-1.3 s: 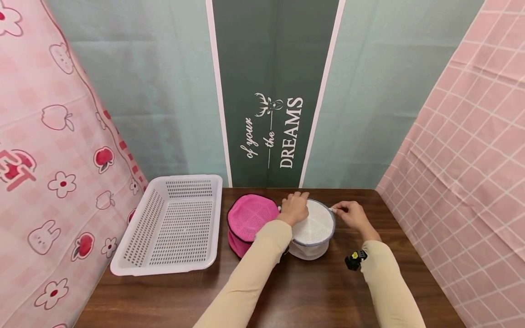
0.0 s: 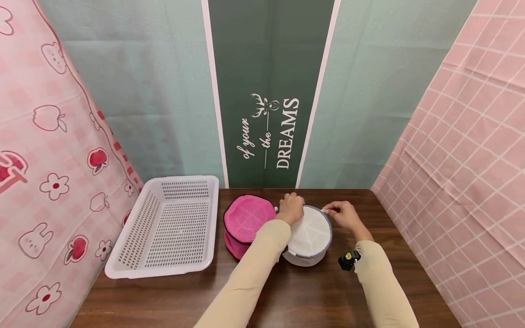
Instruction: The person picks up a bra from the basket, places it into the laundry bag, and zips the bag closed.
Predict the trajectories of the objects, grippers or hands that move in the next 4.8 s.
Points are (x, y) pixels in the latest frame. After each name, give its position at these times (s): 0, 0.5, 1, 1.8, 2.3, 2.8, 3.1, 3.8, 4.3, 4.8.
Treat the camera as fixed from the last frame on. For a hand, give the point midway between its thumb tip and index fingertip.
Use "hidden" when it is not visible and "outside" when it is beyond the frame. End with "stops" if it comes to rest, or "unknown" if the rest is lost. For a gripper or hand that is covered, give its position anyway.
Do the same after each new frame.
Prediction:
white mesh laundry bag with gray trim: (308, 235) (309, 236) (307, 226) (305, 224) (305, 225) (304, 226) (303, 227) (302, 230) (305, 231) (308, 232)
left hand: (309, 208) (306, 208) (292, 205) (292, 206) (306, 199) (322, 205) (321, 206) (319, 204) (313, 202) (302, 204)

